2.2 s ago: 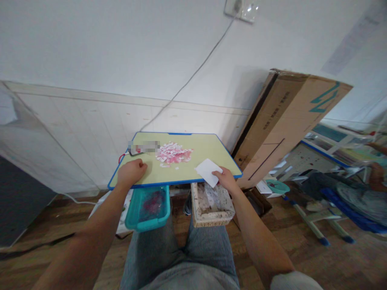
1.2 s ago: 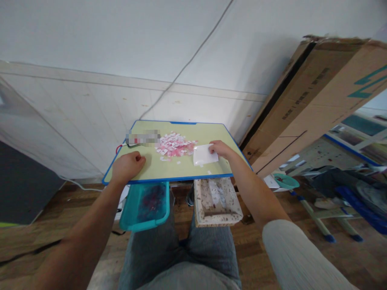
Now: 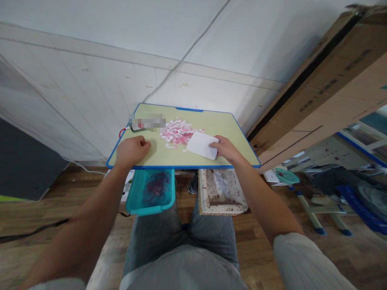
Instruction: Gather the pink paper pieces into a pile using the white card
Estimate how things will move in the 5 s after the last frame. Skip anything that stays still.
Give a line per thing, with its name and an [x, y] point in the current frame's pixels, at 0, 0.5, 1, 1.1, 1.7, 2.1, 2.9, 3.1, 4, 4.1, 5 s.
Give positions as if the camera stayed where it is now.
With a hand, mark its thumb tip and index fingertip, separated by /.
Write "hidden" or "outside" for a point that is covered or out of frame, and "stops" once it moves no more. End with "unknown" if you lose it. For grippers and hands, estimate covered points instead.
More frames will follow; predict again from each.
white card: [202, 146] [209, 149] [203, 146] [203, 146] [215, 149] [235, 157] [229, 158] [219, 147] [219, 141] stops
right hand: [210, 146]/[211, 143] [218, 149]/[217, 147] [212, 145]/[212, 143] [211, 145]/[211, 143] [224, 147]/[223, 146] [244, 156]/[243, 153] [236, 157]/[237, 155] [225, 147]/[226, 145] [225, 140]/[225, 139] stops

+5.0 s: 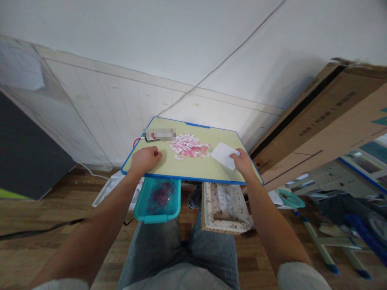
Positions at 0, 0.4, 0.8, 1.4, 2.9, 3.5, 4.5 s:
white card: [225, 156] [226, 151] [222, 138] [221, 146] [222, 145] [226, 145] [223, 147]
left hand: [161, 153]/[156, 156] [167, 149]/[162, 153] [179, 131]/[176, 132] [176, 133]/[174, 132] [181, 150]/[176, 157] stops
right hand: [232, 155]/[231, 154] [232, 151]/[233, 149] [225, 139]/[226, 135] [225, 144]/[224, 142] [225, 144]/[224, 143] [229, 144]/[228, 142] [226, 146]/[225, 145]

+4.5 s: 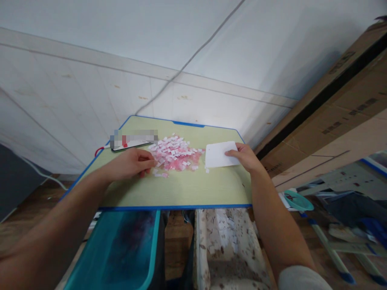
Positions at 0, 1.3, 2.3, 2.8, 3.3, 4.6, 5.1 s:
white card: [222, 155] [226, 172] [221, 182] [201, 170] [200, 175] [165, 188] [134, 178]
left hand: [157, 165]/[151, 172] [128, 200]/[131, 178] [198, 190]/[197, 163] [195, 169]/[195, 163] [199, 183]/[197, 176] [164, 199]/[161, 195] [129, 188]/[129, 186]
right hand: [226, 154]/[224, 151] [234, 175]/[232, 167] [230, 186]/[225, 177] [263, 163]/[260, 162] [262, 164]/[259, 162] [260, 164]/[258, 162] unknown

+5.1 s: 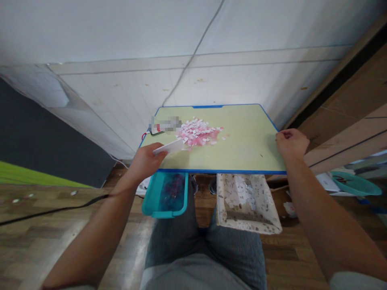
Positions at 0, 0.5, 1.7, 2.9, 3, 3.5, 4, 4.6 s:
white card: [169, 147] [167, 144] [175, 142] [182, 156] [184, 156] [205, 157] [235, 172] [236, 160]
left hand: [166, 153]/[166, 153] [165, 149]/[165, 149] [172, 147]/[172, 147] [180, 164]/[178, 166] [183, 164]/[180, 168] [203, 164]/[201, 168] [230, 177]/[226, 181] [231, 163]/[227, 164]

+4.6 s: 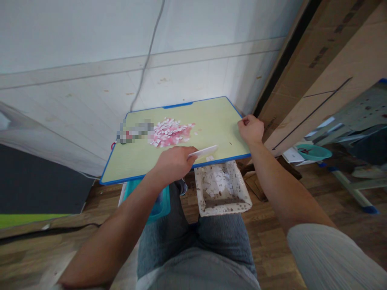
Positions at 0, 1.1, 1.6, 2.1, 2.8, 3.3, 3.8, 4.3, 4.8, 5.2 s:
white card: [203, 153] [176, 163] [180, 162] [178, 154] [177, 137] [173, 136] [172, 135] [177, 140] [178, 144] [177, 141]
left hand: [197, 157]/[197, 158] [172, 171]/[171, 174] [175, 170]/[175, 171] [174, 162]/[172, 164] [172, 141]/[170, 140] [170, 141]/[167, 141] [168, 142]/[164, 141] [172, 144]/[169, 143] [174, 148]/[172, 148] [173, 144]/[170, 145]

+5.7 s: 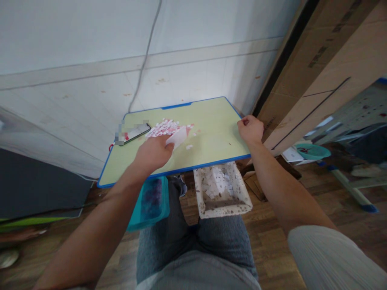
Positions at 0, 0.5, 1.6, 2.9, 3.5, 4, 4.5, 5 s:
white card: [177, 139] [178, 141] [178, 139] [188, 152] [192, 154] [196, 155] [183, 140] [176, 134]
left hand: [173, 144]/[170, 143] [174, 145]/[173, 144] [174, 144]/[173, 144] [183, 154]/[183, 154] [190, 159]/[190, 161] [190, 158]/[190, 159] [178, 143]/[180, 143] [171, 137]/[174, 139]
right hand: [242, 123]/[242, 122] [242, 122]/[242, 123] [242, 123]/[242, 123] [242, 122]/[242, 122] [242, 122]/[242, 122] [242, 122]/[242, 122] [198, 130]/[197, 122] [176, 135]/[175, 136]

